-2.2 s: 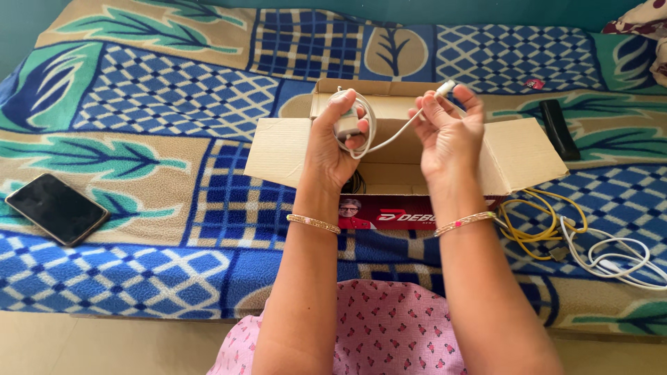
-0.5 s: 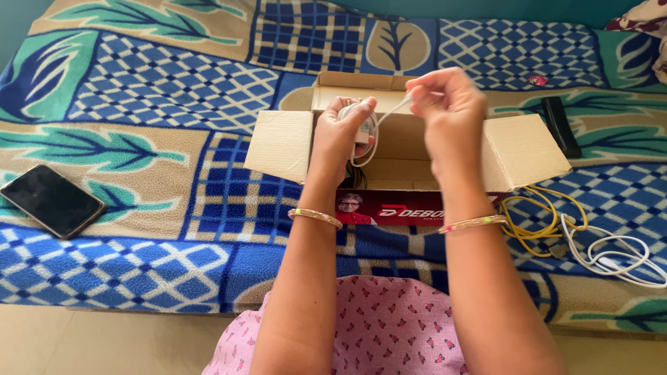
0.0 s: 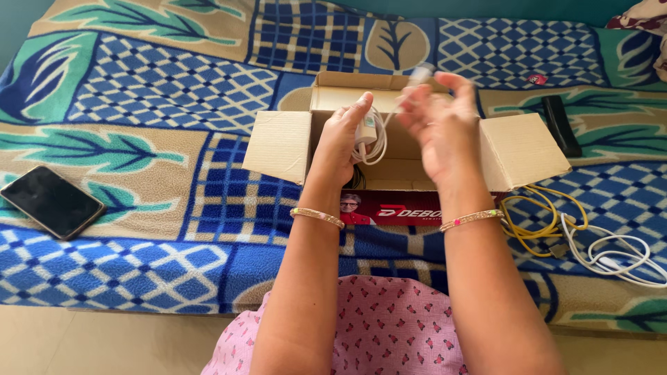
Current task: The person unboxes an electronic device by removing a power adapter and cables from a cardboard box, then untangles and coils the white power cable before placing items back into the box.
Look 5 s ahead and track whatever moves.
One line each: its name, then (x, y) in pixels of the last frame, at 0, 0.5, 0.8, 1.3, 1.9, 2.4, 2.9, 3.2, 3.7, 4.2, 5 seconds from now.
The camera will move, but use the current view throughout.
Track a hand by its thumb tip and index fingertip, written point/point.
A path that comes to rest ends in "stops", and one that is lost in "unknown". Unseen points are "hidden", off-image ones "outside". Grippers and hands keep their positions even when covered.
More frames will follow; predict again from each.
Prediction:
white charger with attached cord: (368, 132) (385, 150) (381, 167) (374, 172) (374, 173) (384, 174) stops
white USB cable: (615, 256) (615, 256) (615, 256) (615, 256) (615, 256) (615, 256) (615, 256) (615, 256) (615, 256) (645, 249) (657, 55)
left hand: (365, 95)/(369, 109) (364, 109)/(388, 126) (351, 145)/(349, 151) (342, 157)/(343, 155) (339, 151)/(343, 146) (354, 145)/(352, 133) (398, 122)/(401, 119) (531, 160)/(537, 155) (598, 225)/(600, 210) (633, 256)/(626, 235) (527, 61)/(537, 64)
right hand: (425, 88)/(440, 74) (379, 135)/(376, 124) (375, 164)/(371, 156) (370, 162)/(371, 166) (379, 169)/(378, 168) (401, 152)/(411, 158) (432, 103)/(433, 99) (565, 94)/(561, 92) (612, 230)/(638, 225) (634, 230)/(653, 215) (614, 76)/(648, 24)

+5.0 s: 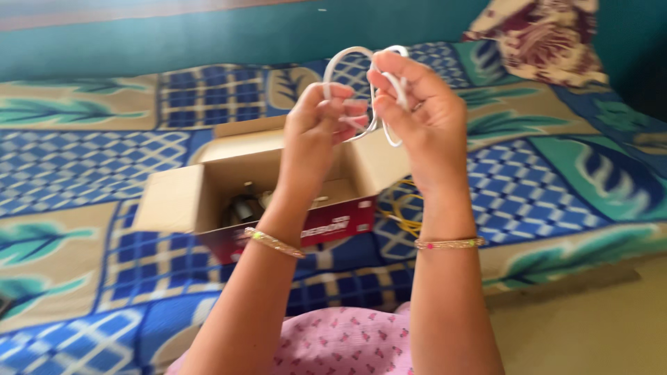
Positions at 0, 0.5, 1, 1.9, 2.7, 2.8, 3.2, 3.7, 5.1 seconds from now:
white USB cable: (365, 89) (280, 161) (275, 193) (313, 172) (345, 144) (339, 148) (318, 190) (335, 172) (317, 139)
left hand: (335, 97)/(347, 96) (190, 141)/(210, 147) (184, 153)/(190, 160) (264, 158)/(276, 178) (267, 164)/(277, 176) (272, 154)/(283, 162) (293, 143)/(302, 139) (265, 156)/(261, 161) (60, 188)/(69, 183)
right hand: (378, 101)/(385, 61) (378, 106)/(375, 101) (397, 171)/(392, 178) (342, 102)/(340, 113) (434, 100)/(430, 103) (402, 108)/(399, 110) (300, 133)/(300, 119) (370, 111)/(354, 105) (430, 115)/(431, 114)

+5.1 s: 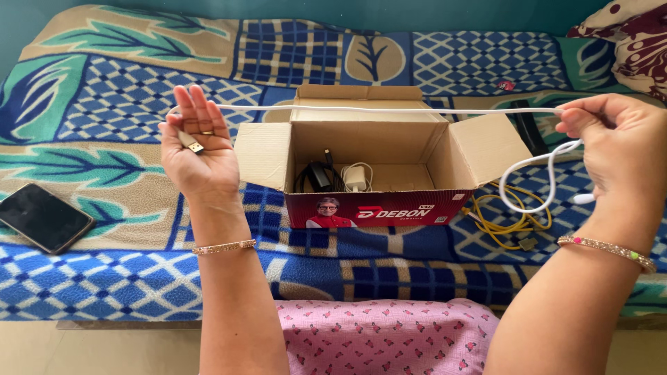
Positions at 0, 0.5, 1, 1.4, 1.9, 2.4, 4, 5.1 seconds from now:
white USB cable: (448, 111) (455, 106) (374, 129) (377, 106) (358, 93) (358, 106) (427, 211) (380, 221)
left hand: (162, 122)/(175, 118) (122, 126)/(141, 111) (368, 115)/(385, 126) (345, 94)/(360, 114) (249, 80)/(268, 99) (221, 88)/(239, 104) (312, 103)/(341, 110) (358, 105)/(402, 119)
right hand: (562, 105)/(563, 105) (552, 109)/(553, 123) (401, 121)/(409, 117) (413, 119)/(419, 114) (489, 92)/(476, 96) (544, 117)/(559, 111) outside (393, 121)/(386, 111)

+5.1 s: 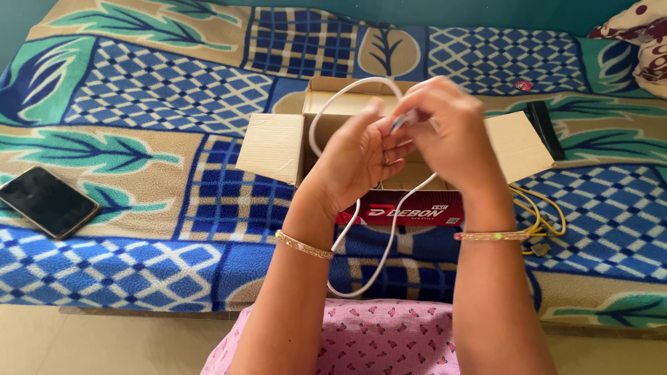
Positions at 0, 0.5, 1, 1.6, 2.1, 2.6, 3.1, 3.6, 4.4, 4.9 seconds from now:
white USB cable: (391, 224) (396, 195) (402, 125) (419, 114) (388, 140) (359, 142) (386, 155) (390, 154) (465, 163) (474, 129)
left hand: (374, 104)/(418, 119) (411, 153)/(352, 72) (384, 136)/(382, 133) (309, 136)/(310, 134) (292, 119)/(298, 120) (300, 123)/(309, 141) (377, 141)/(379, 156) (365, 131)/(371, 148) (389, 125)/(383, 108) (334, 115)/(343, 127)
right hand: (410, 122)/(403, 111) (446, 91)/(453, 86) (486, 83)/(485, 77) (577, 80)/(588, 78) (518, 104)/(521, 104) (435, 178)/(434, 170) (377, 151)/(372, 112) (411, 142)/(411, 138) (425, 111)/(424, 107) (487, 108)/(483, 91)

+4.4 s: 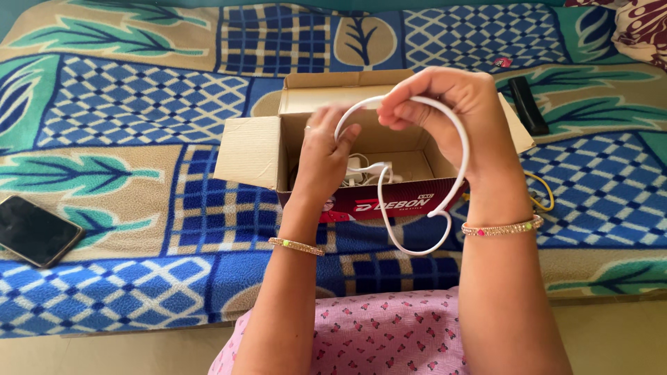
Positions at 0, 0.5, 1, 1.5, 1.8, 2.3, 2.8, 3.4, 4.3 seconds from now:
white USB cable: (438, 156) (449, 118) (368, 108) (335, 155) (378, 171) (359, 135) (345, 135) (348, 160) (345, 120)
left hand: (361, 123)/(354, 106) (308, 116)/(319, 127) (316, 111)/(327, 130) (309, 110)/(322, 117) (344, 126)/(347, 135) (332, 115)/(349, 142) (283, 105)/(300, 115) (338, 118)/(336, 118) (302, 103)/(317, 122)
right hand: (393, 107)/(392, 103) (460, 96)/(454, 79) (365, 115)/(373, 74) (345, 170)/(346, 169) (349, 163)/(354, 154) (366, 105)/(369, 104) (366, 127)/(367, 132) (362, 176)/(358, 167) (422, 97)/(419, 94)

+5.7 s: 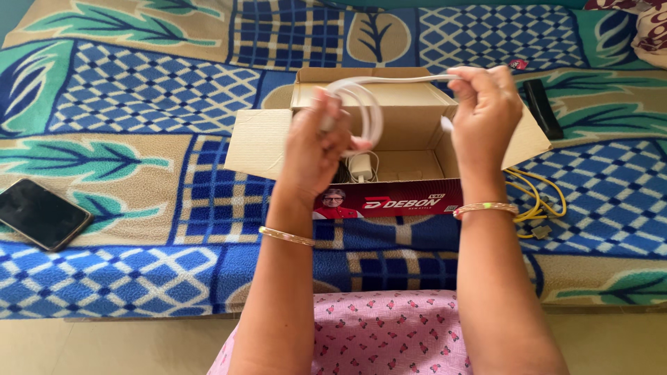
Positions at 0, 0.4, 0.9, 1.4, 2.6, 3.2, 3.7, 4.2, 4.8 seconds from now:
white USB cable: (354, 109) (281, 101) (361, 141) (372, 148) (346, 134) (376, 134) (404, 151) (396, 162) (392, 164)
left hand: (316, 90)/(337, 115) (240, 98)/(266, 97) (356, 114)/(370, 149) (352, 110)/(353, 142) (319, 107)/(334, 127) (353, 109)/(370, 127) (378, 157)/(376, 161) (373, 170)/(374, 176) (380, 157)/(369, 143)
right hand: (453, 77)/(453, 71) (398, 141)/(393, 137) (380, 137)/(387, 129) (393, 126)/(389, 121) (355, 138)/(353, 131) (371, 131)/(370, 103) (408, 149)/(406, 138) (410, 166)/(402, 158) (407, 152)/(398, 128)

